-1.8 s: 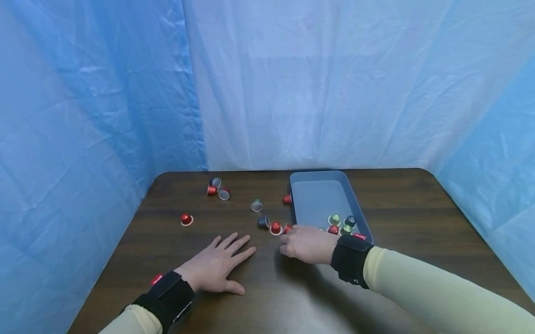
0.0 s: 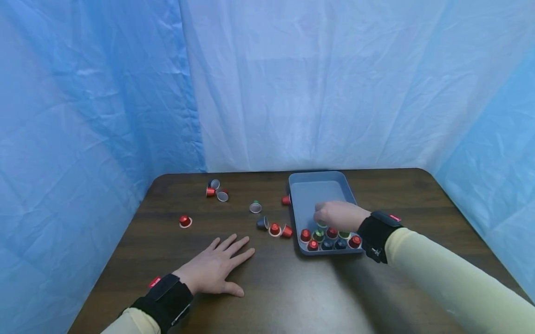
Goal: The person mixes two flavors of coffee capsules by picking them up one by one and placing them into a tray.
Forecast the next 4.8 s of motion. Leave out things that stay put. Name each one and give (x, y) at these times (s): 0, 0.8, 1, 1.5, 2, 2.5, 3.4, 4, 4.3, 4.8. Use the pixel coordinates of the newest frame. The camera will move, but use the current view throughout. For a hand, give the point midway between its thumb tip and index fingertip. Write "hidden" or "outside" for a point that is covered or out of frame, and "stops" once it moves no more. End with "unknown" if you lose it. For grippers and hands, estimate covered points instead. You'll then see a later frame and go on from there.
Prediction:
red coffee capsule: (185, 221) (185, 221) (185, 221) (185, 221) (185, 221) (185, 221) (185, 225) (186, 227) (186, 229) (202, 224)
right hand: (317, 228) (319, 235) (318, 231) (329, 208) (358, 220) stops

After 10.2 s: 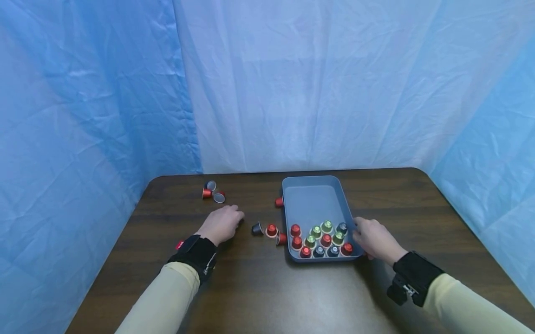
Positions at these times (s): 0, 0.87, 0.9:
left hand: (238, 224) (253, 218) (255, 217)

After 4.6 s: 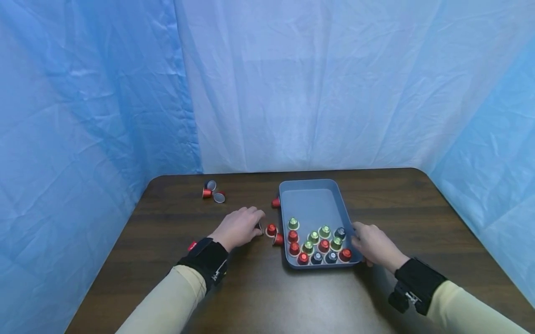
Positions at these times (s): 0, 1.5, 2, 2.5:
dark blue coffee capsule: (258, 228) (248, 218) (245, 210) hidden
left hand: (261, 227) (247, 222) (244, 213) unknown

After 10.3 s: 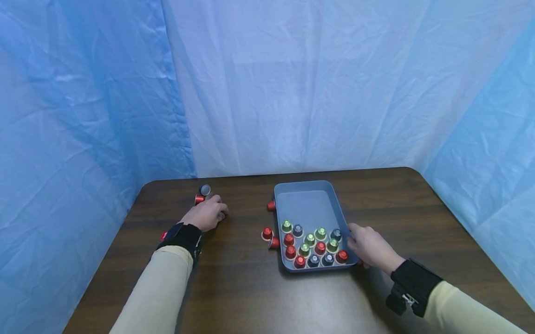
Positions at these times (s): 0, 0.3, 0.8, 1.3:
red coffee capsule: (222, 215) (225, 212) (230, 207) hidden
left hand: (224, 216) (229, 216) (233, 209) unknown

